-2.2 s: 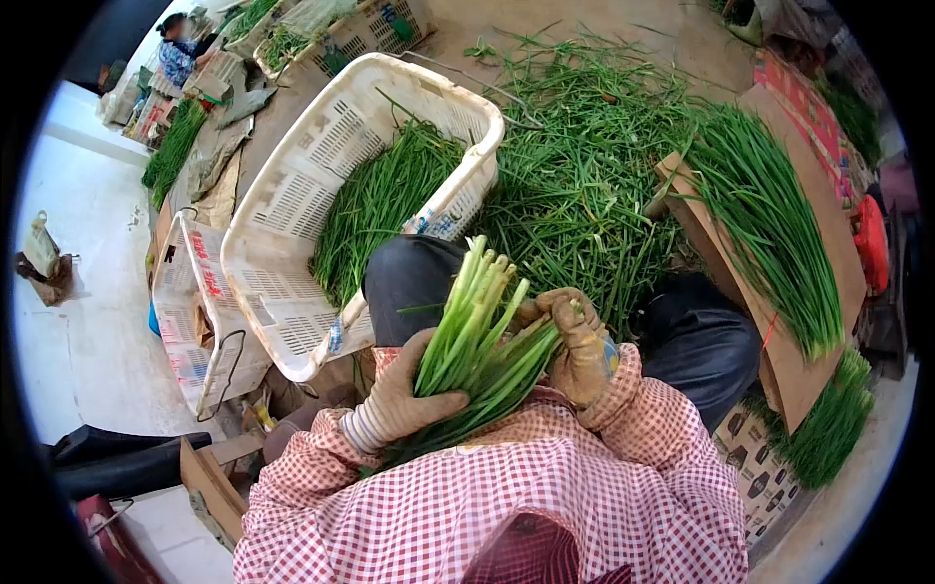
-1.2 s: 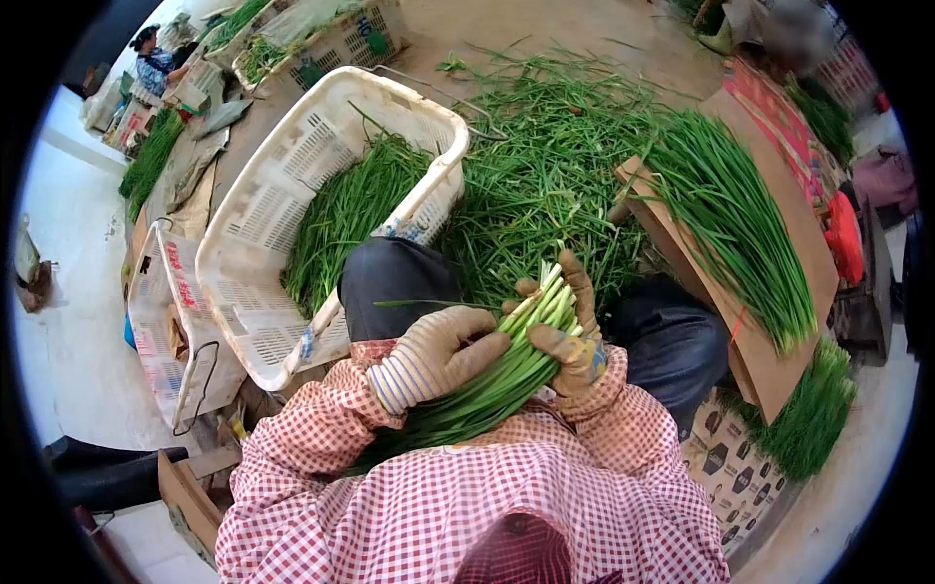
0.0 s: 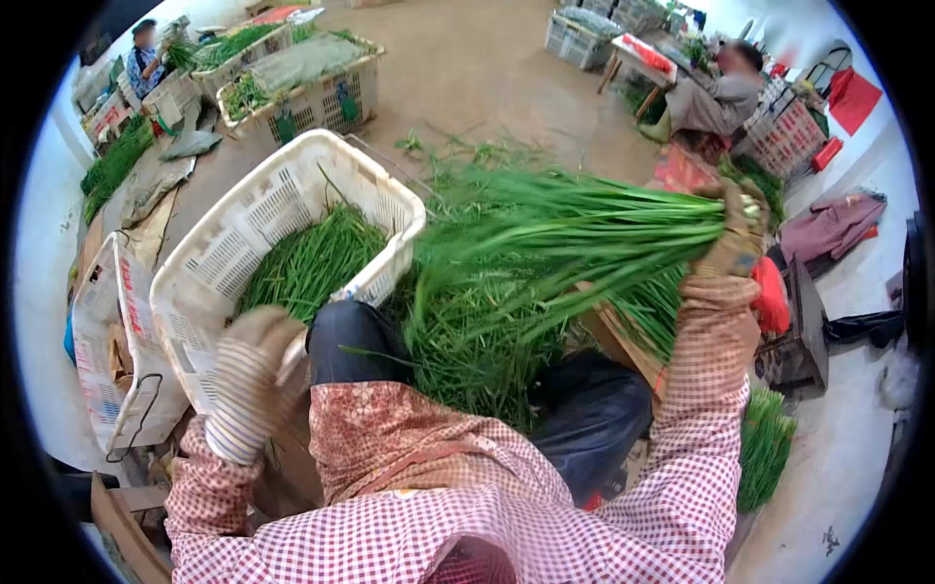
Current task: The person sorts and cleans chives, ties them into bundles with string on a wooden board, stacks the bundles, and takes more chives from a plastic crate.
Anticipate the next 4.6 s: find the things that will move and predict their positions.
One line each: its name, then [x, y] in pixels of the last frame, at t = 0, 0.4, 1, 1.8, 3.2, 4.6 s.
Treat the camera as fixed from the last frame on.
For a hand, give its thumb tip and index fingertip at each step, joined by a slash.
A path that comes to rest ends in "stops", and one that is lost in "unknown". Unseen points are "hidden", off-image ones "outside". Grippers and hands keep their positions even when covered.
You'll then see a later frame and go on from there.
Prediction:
handful of green chives: [599, 234] [449, 310] [390, 220] [439, 277] [447, 298] [423, 303]
left hand: [312, 369]/[308, 329] [397, 301]/[510, 321] [428, 279]/[455, 250] [482, 336]/[508, 286] [450, 356]/[486, 330] [426, 324]/[460, 295]
right hand: [719, 192]/[729, 183] [435, 419]/[432, 410] [417, 499]/[394, 474] [496, 351]/[496, 322] [503, 263]/[512, 257] [478, 367]/[476, 353]

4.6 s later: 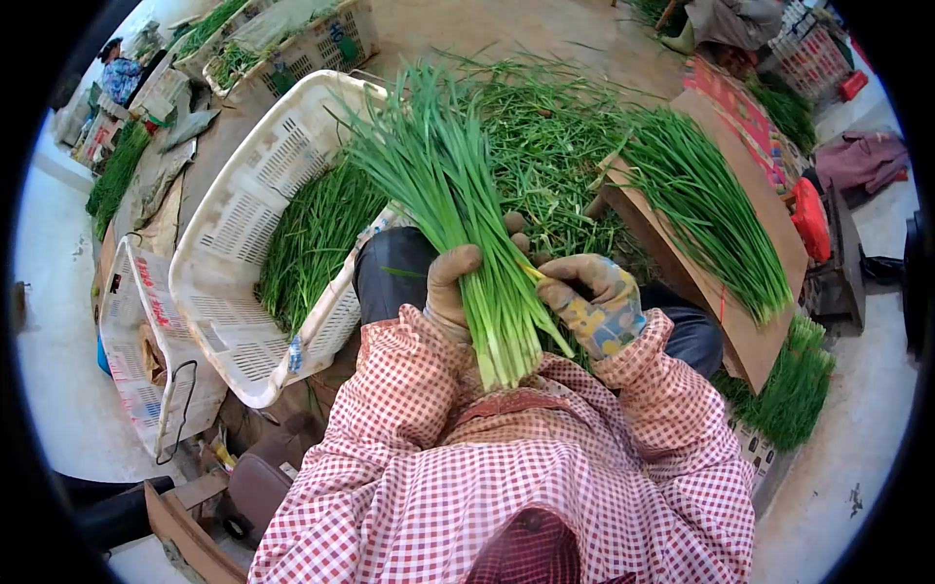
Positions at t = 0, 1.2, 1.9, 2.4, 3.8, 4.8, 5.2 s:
handful of green chives: [465, 226] [319, 167] [438, 199] [434, 203] [382, 174] [417, 184] [411, 165]
left hand: [472, 251]/[507, 212] [353, 181]/[381, 140] [463, 234]/[483, 194] [464, 233]/[482, 200] [414, 191]/[426, 158] [446, 196]/[461, 173] [441, 168]/[455, 155]
right hand: [537, 296]/[532, 279] [619, 347]/[613, 320] [528, 239]/[525, 241] [514, 241]/[510, 237] [487, 253]/[492, 247] [534, 284]/[522, 248] [550, 287]/[550, 274]

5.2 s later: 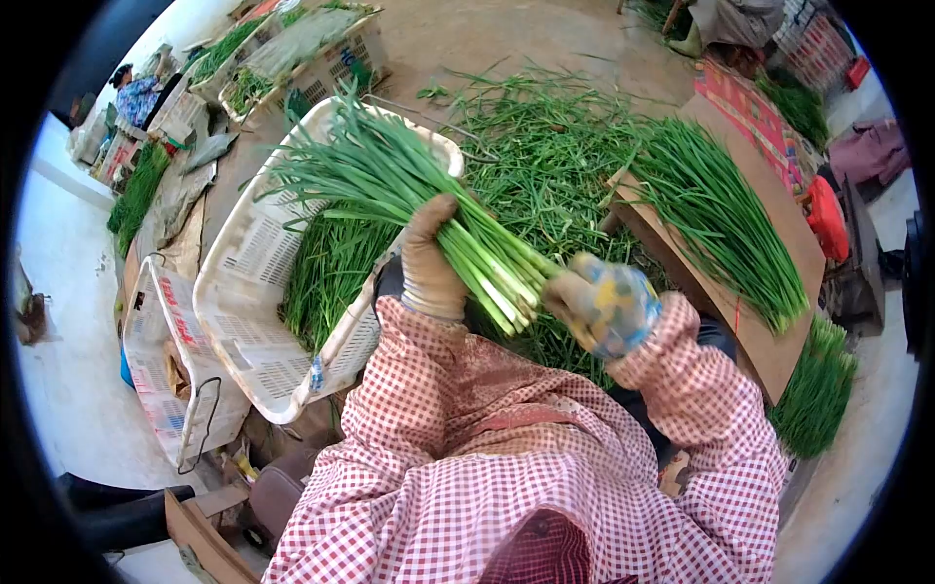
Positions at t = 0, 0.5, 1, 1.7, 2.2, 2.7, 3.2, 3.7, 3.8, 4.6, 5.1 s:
handful of green chives: [416, 197] [399, 199] [440, 190] [489, 144] [512, 137] [624, 187] [831, 288] [737, 183] [696, 194] [583, 190] [702, 123]
left hand: [445, 200]/[459, 185] [411, 194]/[427, 176] [485, 198]/[497, 182] [541, 198]/[552, 179] [607, 246]/[631, 217] [681, 250]/[683, 221] [813, 361]/[821, 338] [754, 205]/[756, 189] [709, 190]/[706, 167] [602, 210]/[621, 190] [728, 168]/[721, 153]
right hand: [556, 310]/[555, 298] [537, 360]/[537, 353] [615, 270]/[603, 208] [565, 256]/[575, 192] [596, 205]/[593, 151] [641, 351]/[700, 260] [795, 327]/[815, 318] [736, 290]/[768, 224] [735, 309]/[772, 227] [630, 321]/[676, 229] [697, 260]/[713, 211]

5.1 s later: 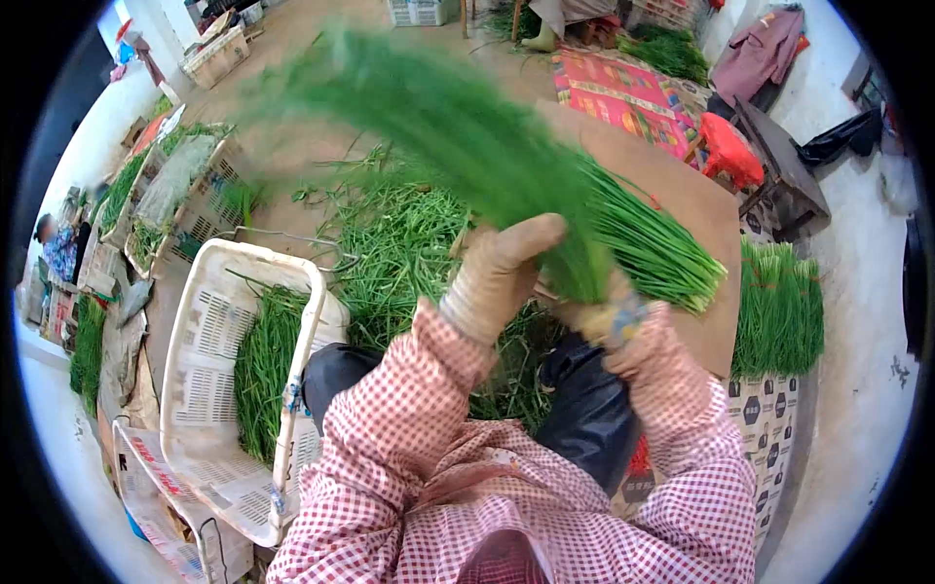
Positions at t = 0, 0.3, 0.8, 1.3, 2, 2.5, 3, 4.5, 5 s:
handful of green chives: [504, 161] [734, 147] [710, 189] [711, 186] [742, 177] [543, 294] [613, 228] hidden hidden
left hand: [528, 214]/[530, 189] [478, 245]/[438, 209] [371, 262]/[363, 253] [470, 256]/[474, 243] [656, 359]/[646, 285] [505, 267]/[536, 247] [443, 119]/[449, 123] [650, 298]/[657, 220] [651, 297]/[666, 226]
right hand: [557, 301]/[560, 241] [698, 213]/[689, 201] [693, 219]/[684, 210] [691, 219]/[681, 210] [711, 209]/[703, 192] [610, 352]/[608, 300] [696, 263]/[689, 235] [670, 242]/[669, 239] [744, 318]/[742, 315]

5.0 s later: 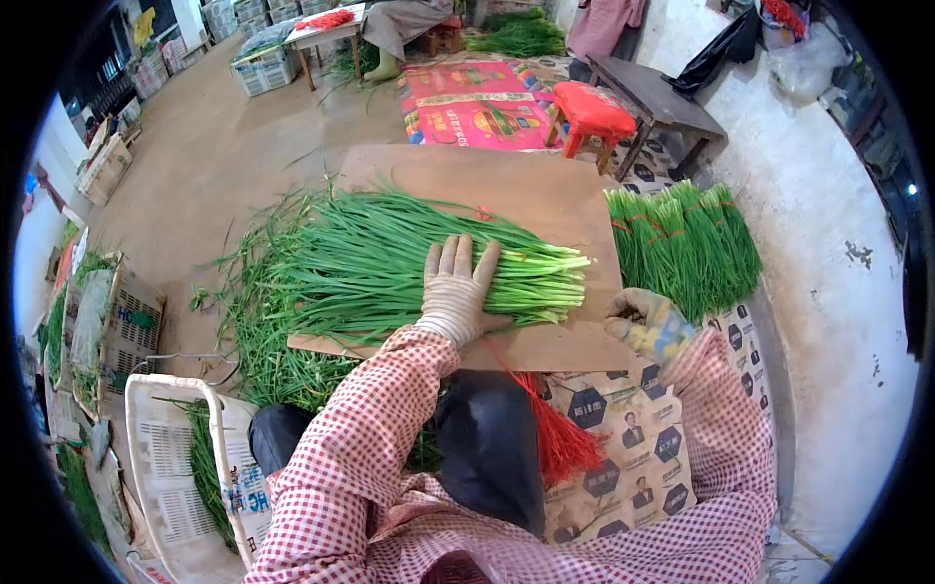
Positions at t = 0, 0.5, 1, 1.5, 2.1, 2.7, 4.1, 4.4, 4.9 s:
left hand: [501, 320]/[490, 241] [499, 322]/[487, 263] [501, 322]/[491, 262] [499, 320]/[501, 248] [491, 319]/[502, 245] unknown
right hand: [608, 316]/[608, 310] [502, 259]/[492, 244] [502, 242]/[506, 235] [627, 161]/[619, 172] [607, 200]/[611, 187] [558, 323]/[565, 302] [620, 283]/[625, 264] [554, 332]/[558, 312] [561, 320]/[567, 308]

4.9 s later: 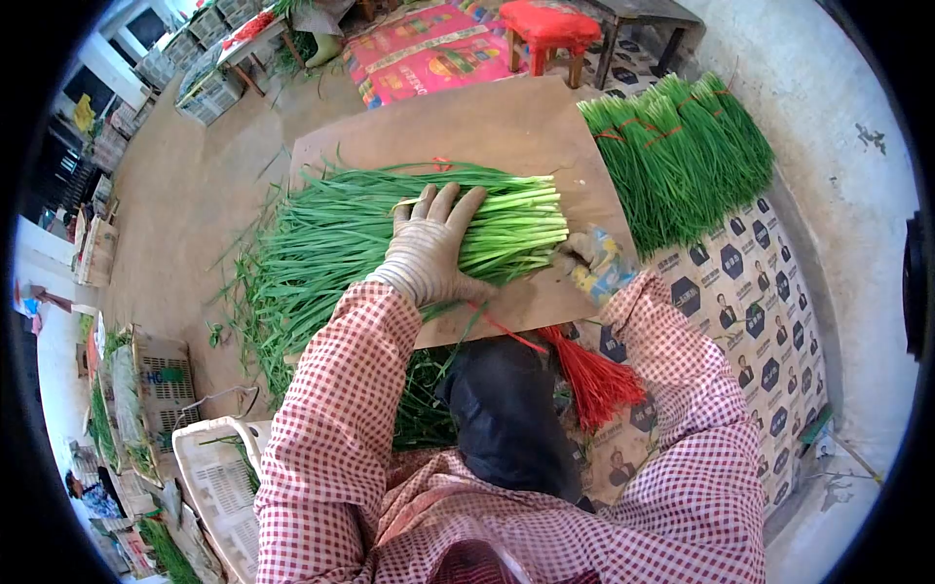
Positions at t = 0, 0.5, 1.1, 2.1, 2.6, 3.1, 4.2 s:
right hand: [555, 263]/[558, 248] [529, 264]/[535, 255] [568, 267]/[564, 251] [579, 321]/[569, 298] [503, 276]/[488, 161] [501, 268]/[477, 179] [495, 263]/[476, 187]

